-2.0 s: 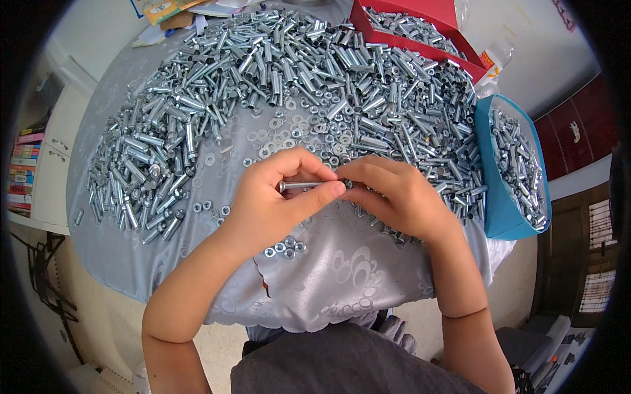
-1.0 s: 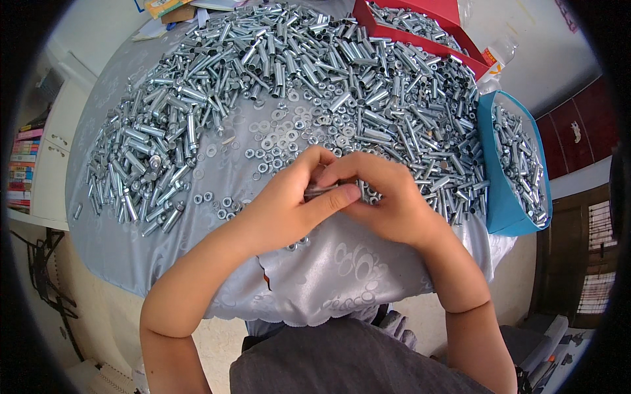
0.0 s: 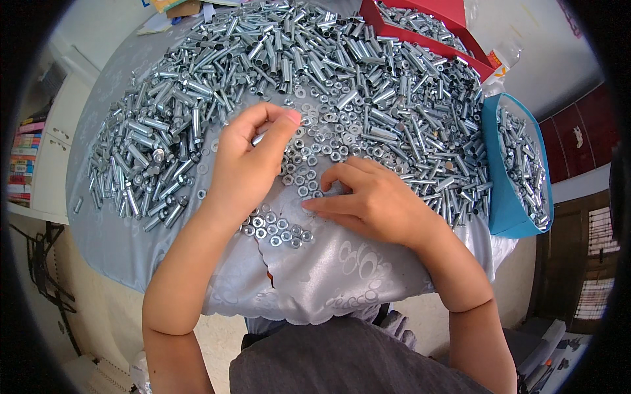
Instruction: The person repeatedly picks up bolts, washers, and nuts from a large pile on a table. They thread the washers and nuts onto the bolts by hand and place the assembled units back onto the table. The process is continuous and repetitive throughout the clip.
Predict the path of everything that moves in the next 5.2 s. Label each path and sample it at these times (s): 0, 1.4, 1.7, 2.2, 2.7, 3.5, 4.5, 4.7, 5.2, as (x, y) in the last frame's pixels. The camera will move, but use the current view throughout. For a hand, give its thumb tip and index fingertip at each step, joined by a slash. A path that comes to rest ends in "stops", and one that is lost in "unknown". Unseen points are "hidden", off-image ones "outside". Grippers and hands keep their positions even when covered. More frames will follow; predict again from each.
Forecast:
flat steel washer: (308, 209) (339, 172) (343, 177) hidden hidden hidden hidden hidden hidden
left hand: (293, 116)/(295, 126) (331, 167)/(330, 174) (336, 173)/(326, 182) (345, 178)/(334, 188) (343, 173)/(336, 174) (271, 99)/(282, 115) (282, 108)/(290, 121) (293, 115)/(300, 129) (298, 121)/(303, 132)
right hand: (334, 217)/(316, 208) (345, 180)/(349, 170) (342, 191)/(349, 176) (337, 198)/(345, 172) (341, 183)/(356, 166) (310, 221)/(281, 208) (321, 212)/(318, 198) stops

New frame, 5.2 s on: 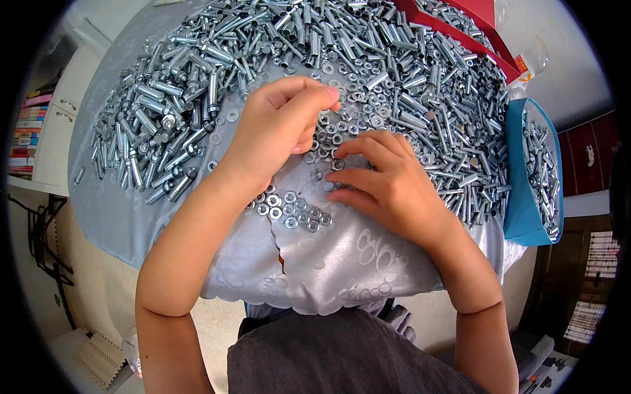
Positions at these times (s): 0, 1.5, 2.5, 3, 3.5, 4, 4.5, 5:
steel bolt: hidden hidden (320, 112) (351, 146) (344, 141) (351, 151) stops
steel sleeve tube: hidden hidden (315, 115) (327, 127) (340, 141) (348, 151) stops
flat steel washer: hidden hidden hidden hidden (351, 141) (359, 152) (360, 154) (360, 158)
steel hex nut: (324, 219) (324, 219) (324, 219) (368, 148) (363, 142) (370, 154) (370, 157) (368, 162)
left hand: (330, 94)/(333, 107) (367, 124)/(365, 150) (327, 95)/(331, 118) (346, 124)/(346, 143) (347, 117)/(345, 132) (355, 103)/(350, 121) (356, 107)/(350, 122) (358, 111)/(352, 126)
right hand: (346, 194)/(343, 179) (370, 150)/(372, 137) (334, 231)/(339, 209) (367, 167)/(375, 139) (366, 160)/(372, 135) (362, 168)/(374, 165) (365, 183)/(375, 148) (367, 180)/(375, 151)

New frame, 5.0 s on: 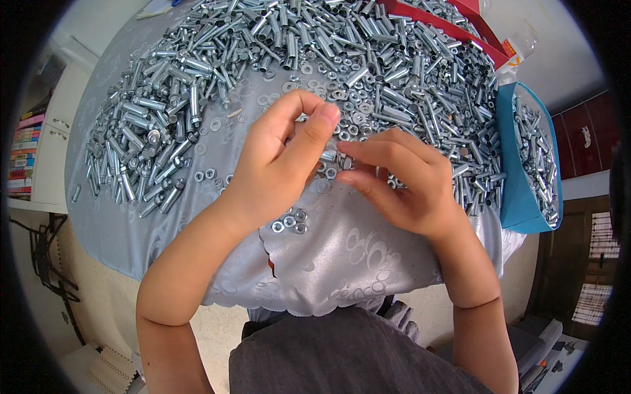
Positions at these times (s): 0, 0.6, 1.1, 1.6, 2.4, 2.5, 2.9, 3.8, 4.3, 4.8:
steel bolt: (331, 156) (335, 165) (340, 174) hidden hidden hidden hidden hidden hidden hidden
steel sleeve tube: (328, 156) (334, 165) (338, 173) hidden hidden hidden hidden hidden hidden hidden
flat steel washer: (338, 159) (342, 169) (347, 178) hidden hidden hidden hidden hidden hidden hidden
steel hex nut: (347, 162) (348, 171) (353, 181) hidden hidden hidden hidden hidden hidden hidden
steel bolt: hidden hidden hidden hidden (378, 168) (378, 168) hidden hidden (315, 138) (309, 131)
steel sleeve tube: hidden hidden hidden hidden (397, 114) (397, 114) (397, 114) (393, 114) (395, 113) (383, 123)
left hand: (331, 112)/(328, 127) (341, 125)/(336, 136) (350, 136)/(339, 140) (352, 145)/(339, 144) (130, 54)/(136, 38) (215, 55)/(205, 30) (355, 192)/(376, 184) (350, 188)/(361, 177) (344, 136)/(344, 119) (343, 128)/(342, 105)
right hand: (348, 180)/(353, 150) (348, 185)/(357, 165) (344, 193)/(354, 176) (338, 176)/(351, 194) (471, 80)/(451, 109) (473, 80)/(455, 108) (480, 76)/(470, 95) (392, 121)/(395, 104) (399, 123)/(395, 102) (388, 137)/(386, 116)

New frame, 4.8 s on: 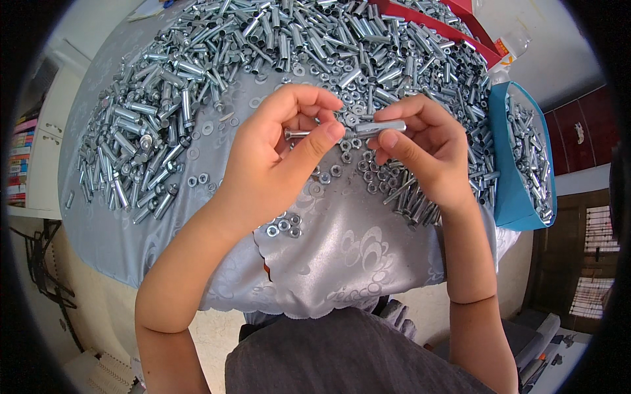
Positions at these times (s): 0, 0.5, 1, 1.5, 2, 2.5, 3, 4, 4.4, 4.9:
steel bolt: (304, 134) (300, 118) (297, 102) (294, 86) (309, 96) (311, 106) (334, 142) (296, 107) (261, 75) (255, 75)
steel sleeve tube: (380, 127) (348, 178) (316, 135) (282, 91) (298, 100) (302, 109) (330, 143) (294, 110) (254, 80) (246, 80)
flat steel washer: hidden hidden hidden (314, 188) (315, 189) (319, 191) (352, 142) (291, 87) (268, 70) (264, 68)
left hand: (339, 131)/(337, 107) (353, 144)/(362, 130) (347, 139)/(341, 148) (263, 68)/(259, 131) (280, 77)/(279, 134) (293, 86)/(291, 139) (320, 120)/(291, 162) (285, 85)/(260, 137) (249, 63)/(234, 111) (246, 64)/(234, 109)
right hand: (384, 139)/(382, 118) (334, 186)/(335, 162) (364, 147)/(367, 136) (333, 196)/(321, 184) (332, 196)/(325, 182) (337, 191)/(337, 177) (359, 151)/(359, 134) (353, 155)/(355, 137) (331, 174)/(317, 155) (316, 205)/(298, 181)

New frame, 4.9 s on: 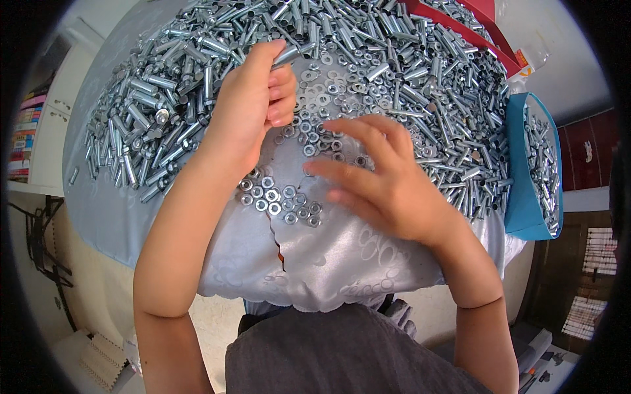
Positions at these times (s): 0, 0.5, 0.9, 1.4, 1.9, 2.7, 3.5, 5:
steel bolt: (290, 55) (305, 62) (309, 68) (311, 70) (291, 58) (345, 100) (349, 115) (335, 103)
steel sleeve tube: (285, 57) (302, 63) (307, 69) (308, 71) (289, 59) (342, 99) (345, 115) (332, 103)
flat steel washer: (300, 50) (316, 59) (321, 65) (322, 68) hidden hidden (359, 117) (347, 104)
small lock washer: hidden hidden hidden hidden hidden (346, 120) (370, 122) (351, 105)
left hand: (281, 44)/(264, 88) (296, 49)/(276, 92) (301, 55)/(282, 96) (303, 57)/(284, 97) (281, 45)/(269, 85) (336, 80)/(315, 123) (334, 86)/(306, 134) (323, 76)/(295, 125)
right hand: (339, 195)/(324, 168) (304, 243)/(288, 191) (307, 240)/(292, 196) (307, 241)/(298, 193) (315, 198)/(301, 157) (352, 125)/(348, 116) (389, 125)/(378, 118) (373, 168)/(372, 141)

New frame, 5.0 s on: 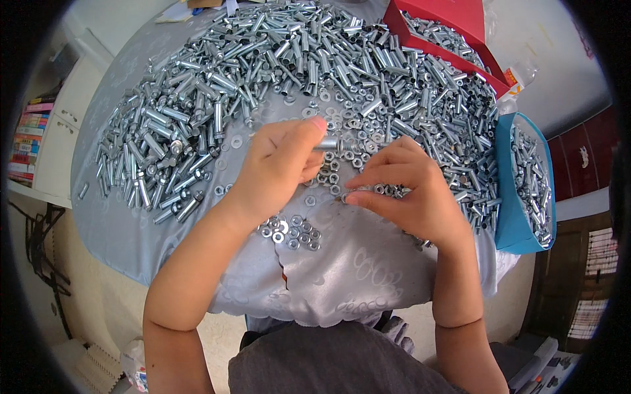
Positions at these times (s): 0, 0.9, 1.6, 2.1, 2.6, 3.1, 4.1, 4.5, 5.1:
steel bolt: (329, 144) (336, 150) (345, 161) (352, 171) (352, 168) (358, 171) (373, 175) hidden hidden
steel sleeve tube: (326, 144) (333, 150) (343, 161) (350, 170) (350, 167) (356, 171) (371, 174) hidden hidden
flat steel washer: (339, 145) (346, 151) (355, 164) (361, 174) (361, 171) (367, 173) (382, 175) hidden hidden
small lock washer: (343, 145) (350, 152) (358, 165) (364, 175) (363, 173) hidden hidden hidden hidden
steel hex nut: (346, 196) (366, 156) (371, 175) (370, 177) (368, 175) (373, 174) (388, 176) hidden hidden
left hand: (319, 120)/(295, 163) (326, 124)/(315, 166) unknown
right hand: (364, 198)/(362, 174) (366, 172)/(369, 144) (355, 194)/(371, 154) (361, 193)/(370, 163) (359, 193)/(369, 170) (361, 192)/(370, 161) (370, 184)/(377, 183) (369, 165)/(382, 202) (414, 127)/(407, 162)

